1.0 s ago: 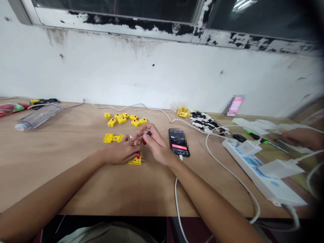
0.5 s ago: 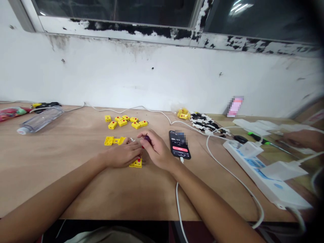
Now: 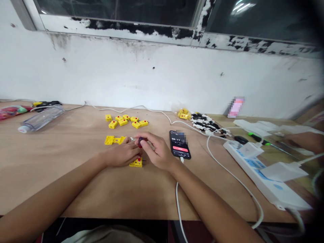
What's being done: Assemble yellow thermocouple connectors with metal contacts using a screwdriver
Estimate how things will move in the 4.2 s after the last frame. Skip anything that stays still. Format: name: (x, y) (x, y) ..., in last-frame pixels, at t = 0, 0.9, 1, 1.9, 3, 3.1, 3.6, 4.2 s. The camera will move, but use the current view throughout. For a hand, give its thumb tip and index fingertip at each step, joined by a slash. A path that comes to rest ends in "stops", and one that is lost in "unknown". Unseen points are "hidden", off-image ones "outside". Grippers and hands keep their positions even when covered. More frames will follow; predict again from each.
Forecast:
left hand: (140, 156)/(138, 157) (140, 156)/(139, 156) (140, 156)/(140, 156) (139, 156)/(141, 159) (126, 153)/(130, 155) (128, 154)/(132, 155) (137, 166)/(142, 159) (137, 166)/(141, 159)
right hand: (141, 143)/(133, 138) (141, 141)/(133, 135) (143, 141)/(134, 134) (141, 143)/(138, 138) (143, 141)/(139, 135) (144, 141)/(139, 135) (142, 143)/(139, 137) (142, 141)/(143, 140)

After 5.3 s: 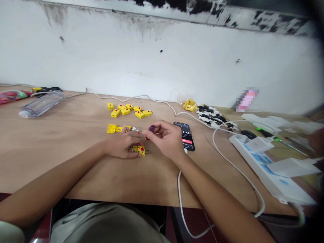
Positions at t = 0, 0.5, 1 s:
right hand: (143, 131)/(149, 132) (149, 124)/(156, 127) (149, 123)/(153, 127)

